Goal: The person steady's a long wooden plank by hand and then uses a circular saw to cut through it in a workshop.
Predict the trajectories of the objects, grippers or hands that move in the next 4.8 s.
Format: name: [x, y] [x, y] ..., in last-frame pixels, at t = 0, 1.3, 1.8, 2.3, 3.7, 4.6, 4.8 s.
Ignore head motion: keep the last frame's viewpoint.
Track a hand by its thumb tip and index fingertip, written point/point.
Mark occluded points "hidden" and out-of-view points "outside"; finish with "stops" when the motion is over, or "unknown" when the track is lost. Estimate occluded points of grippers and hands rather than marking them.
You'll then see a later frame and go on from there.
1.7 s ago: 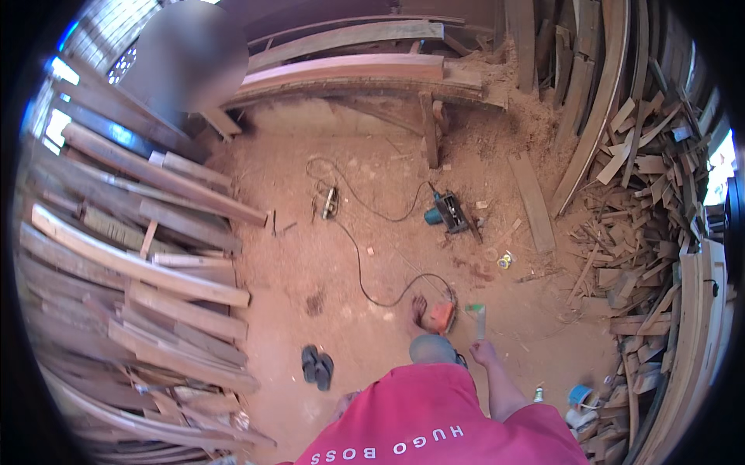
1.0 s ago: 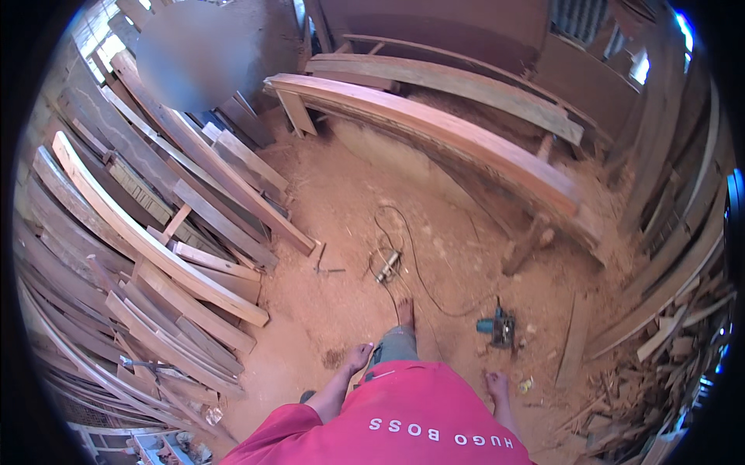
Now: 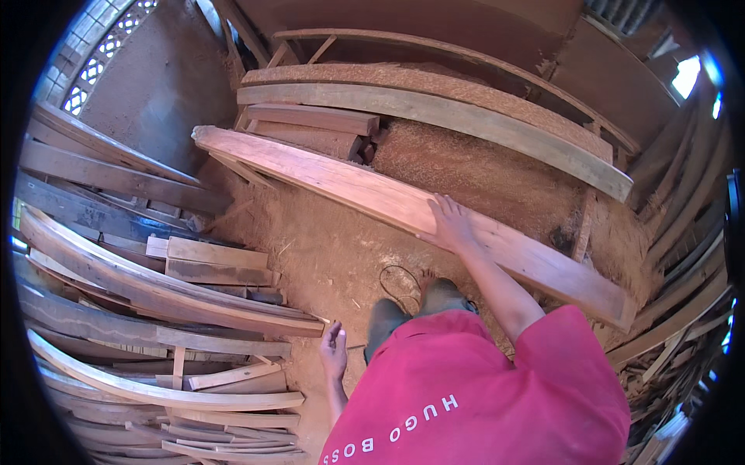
long pinkish wooden plank: [402, 206] [324, 201] [314, 179] [322, 183] [547, 266] [590, 262] [588, 264]
left hand: [342, 333]/[338, 324] [306, 206]/[332, 180] [337, 194]/[348, 173] [314, 188]/[330, 170] [581, 292]/[595, 270] [581, 281]/[600, 257] [578, 281]/[598, 257]
right hand: [421, 238]/[433, 202] [414, 255]/[425, 213] [434, 237]/[439, 203] [412, 238]/[419, 203] [490, 349]/[495, 348] [497, 332]/[497, 334] [498, 347]/[499, 349]

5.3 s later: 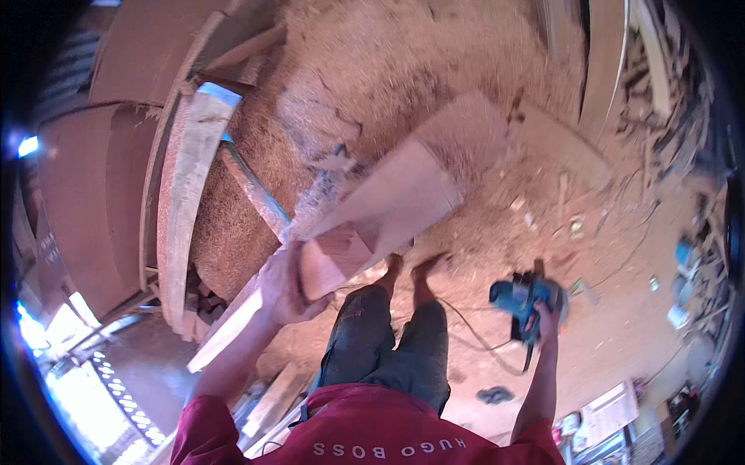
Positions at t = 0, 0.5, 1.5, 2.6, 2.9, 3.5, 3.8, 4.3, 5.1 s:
long pinkish wooden plank: [305, 273] [244, 328] [254, 327] [251, 322] [253, 321] [252, 322] [254, 323] [249, 326] [248, 327]
blue and silver circular saw: [527, 302] [580, 302] [389, 274] [388, 278] [388, 276] [382, 277] [383, 277] [373, 282] [357, 291]
left hand: [321, 298]/[287, 244] [325, 271]/[296, 229] [351, 266]/[353, 275] [347, 270]/[363, 286] [346, 274]/[357, 279] [344, 275]/[353, 279] [342, 273]/[352, 278] [338, 278]/[351, 281] [328, 286]/[340, 285]
right hand: [534, 303]/[537, 296] [585, 358]/[599, 330] [474, 304]/[433, 266] [485, 303]/[450, 273] [485, 305]/[450, 275] [477, 309]/[443, 281] [480, 308]/[445, 277] [468, 314]/[435, 284] [445, 327]/[417, 300]

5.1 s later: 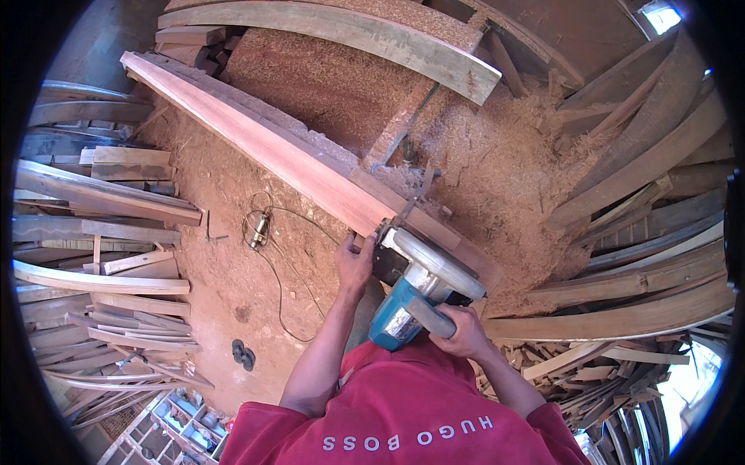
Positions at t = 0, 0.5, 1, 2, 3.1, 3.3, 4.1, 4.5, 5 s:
long pinkish wooden plank: [277, 155] [272, 151] [270, 149] [260, 143] [255, 140] [253, 139] [249, 136] stops
blue and silver circular saw: [420, 282] [412, 279] [408, 275] [390, 265] [373, 254] [368, 251] [355, 243] [349, 238] [339, 232]
left hand: [373, 235]/[365, 234] [366, 231]/[357, 231] [361, 229]/[344, 227] [342, 217]/[332, 217] [328, 209]/[315, 209] [324, 207]/[312, 208] [313, 200]/[303, 202] [307, 197]/[298, 200] [300, 192]/[293, 193]
right hand: [430, 335]/[433, 315] [423, 331]/[425, 310] [415, 327]/[418, 307] [395, 318]/[397, 295] [376, 306]/[378, 284] [372, 303]/[373, 282] [356, 294]/[358, 273] [345, 286]/[348, 267] [335, 280]/[338, 261]

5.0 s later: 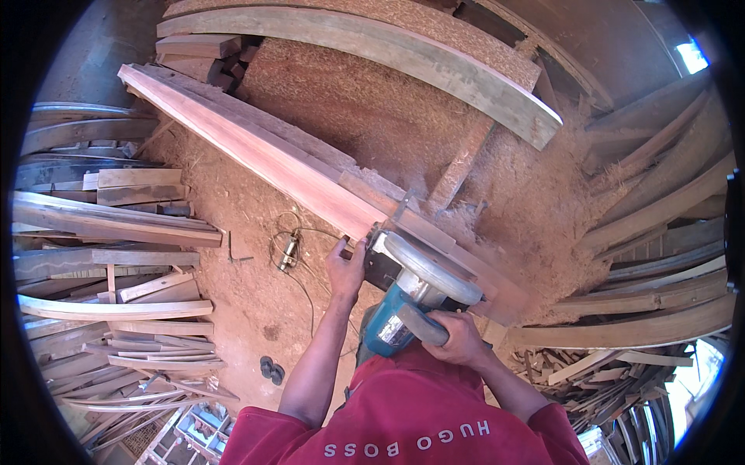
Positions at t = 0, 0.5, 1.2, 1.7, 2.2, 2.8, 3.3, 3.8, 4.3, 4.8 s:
long pinkish wooden plank: [291, 173] [287, 171] [284, 168] [283, 166] [282, 164] [282, 163] [282, 165] [277, 163] stops
blue and silver circular saw: [414, 287] [406, 282] [393, 275] [388, 270] [382, 263] [377, 260] [374, 261] [367, 260] [358, 256] [349, 250]
left hand: [364, 241]/[350, 238] [356, 235]/[340, 233] [345, 227]/[331, 225] [338, 224]/[324, 222] [335, 218]/[322, 217] [329, 212]/[318, 213] [324, 214]/[314, 216] [319, 212]/[309, 212] [312, 210]/[302, 208] [307, 206]/[299, 205]
right hand: [422, 340]/[423, 321] [415, 336]/[416, 315] [401, 329]/[402, 309] [394, 326]/[395, 304] [390, 320]/[391, 299] [380, 313]/[381, 292] [376, 317]/[376, 295] [369, 316]/[370, 292] [357, 308]/[359, 289] [347, 301]/[350, 285]

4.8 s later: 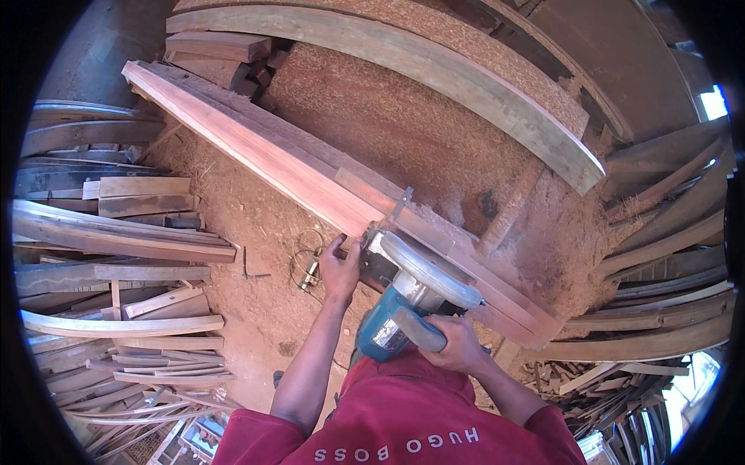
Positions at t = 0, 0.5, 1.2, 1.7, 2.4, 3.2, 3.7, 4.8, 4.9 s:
long pinkish wooden plank: [318, 189] [314, 188] [308, 187] [307, 186] [305, 185] [300, 184] [294, 182] [285, 175] [284, 175]
blue and silver circular saw: [411, 289] [402, 285] [389, 279] [380, 274] [370, 268] [358, 261] [350, 258] [331, 245] [331, 245]
left hand: [359, 240]/[345, 236] [351, 236]/[337, 232] [339, 230]/[327, 227] [331, 225]/[321, 223] [322, 220]/[314, 217] [311, 214]/[303, 211] [305, 210]/[296, 209] [290, 200]/[284, 200] [290, 200]/[284, 200]
right hand: [418, 343]/[420, 327] [410, 342]/[411, 322] [395, 337]/[396, 317] [384, 331]/[386, 312] [372, 324]/[374, 305] [356, 318]/[359, 297] [345, 313]/[350, 294] [327, 302]/[329, 281] [327, 301]/[328, 281]

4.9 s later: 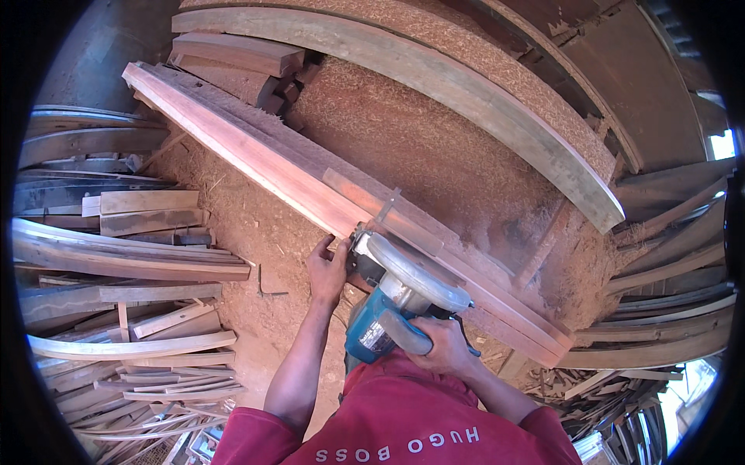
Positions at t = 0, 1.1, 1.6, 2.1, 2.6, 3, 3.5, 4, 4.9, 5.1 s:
long pinkish wooden plank: [335, 212] [324, 204] [319, 202] [312, 198] [306, 194] [301, 191] [299, 185] [294, 181] [286, 173] [284, 171]
blue and silver circular saw: [398, 291] [380, 282] [371, 276] [364, 270] [356, 264] [348, 258] [343, 253] [336, 245] [321, 235] [317, 232]
left hand: [346, 241]/[332, 237] [329, 231]/[318, 227] [320, 227]/[311, 223] [316, 221]/[306, 219] [308, 218]/[301, 216] [303, 212]/[296, 211] [300, 208]/[293, 207] [295, 202]/[286, 202] [284, 193]/[279, 194] [281, 190]/[276, 192]
right hand: [406, 348]/[407, 329] [383, 338]/[386, 320] [373, 331]/[376, 314] [368, 329]/[368, 307] [359, 321]/[359, 300] [351, 315]/[351, 295] [344, 308]/[344, 287] [335, 302]/[336, 279] [318, 288]/[319, 266] [315, 286]/[316, 264]

